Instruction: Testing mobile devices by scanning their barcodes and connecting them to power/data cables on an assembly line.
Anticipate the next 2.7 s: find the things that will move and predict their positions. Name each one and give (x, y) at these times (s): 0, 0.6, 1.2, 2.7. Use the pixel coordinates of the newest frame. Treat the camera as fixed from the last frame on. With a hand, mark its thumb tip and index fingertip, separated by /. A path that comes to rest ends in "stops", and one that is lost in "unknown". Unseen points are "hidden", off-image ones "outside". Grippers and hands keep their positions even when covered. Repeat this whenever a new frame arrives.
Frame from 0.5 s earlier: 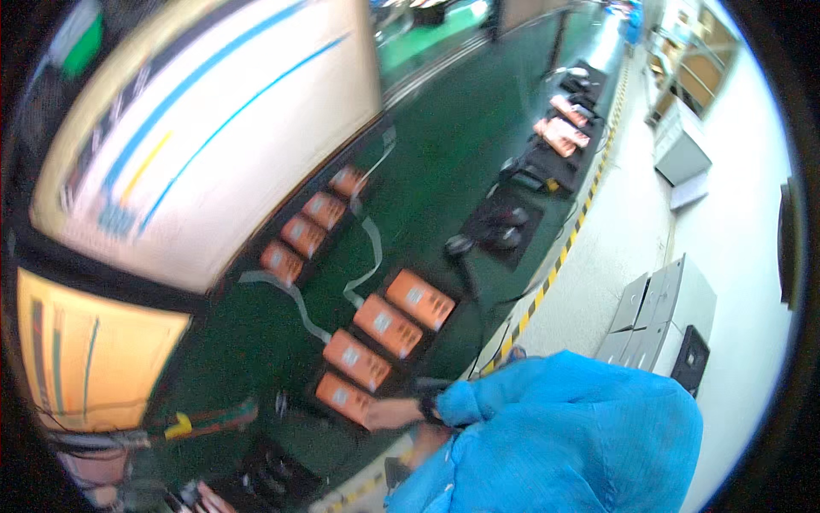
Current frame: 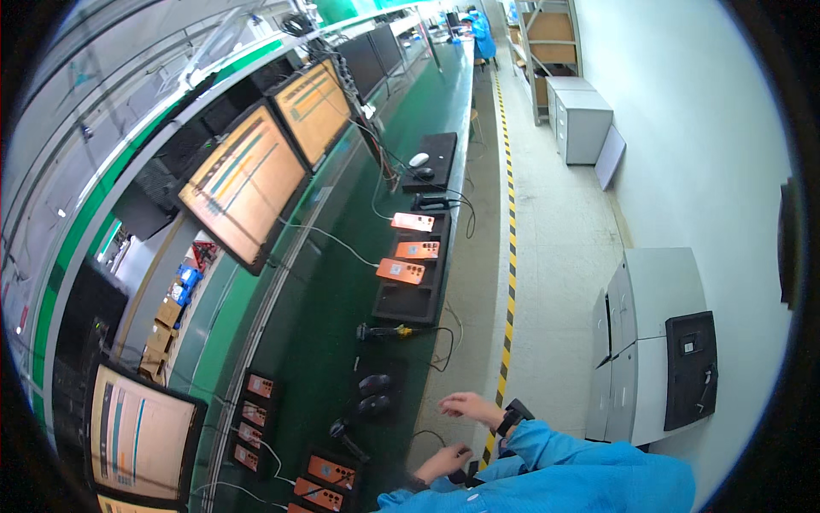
left hand: (471, 453)/(468, 451) (440, 338)/(440, 339) (447, 296)/(447, 299) (425, 268)/(399, 267)
right hand: (445, 407)/(438, 409) (466, 320)/(466, 322) (406, 237)/(402, 224) (405, 227)/(410, 229)

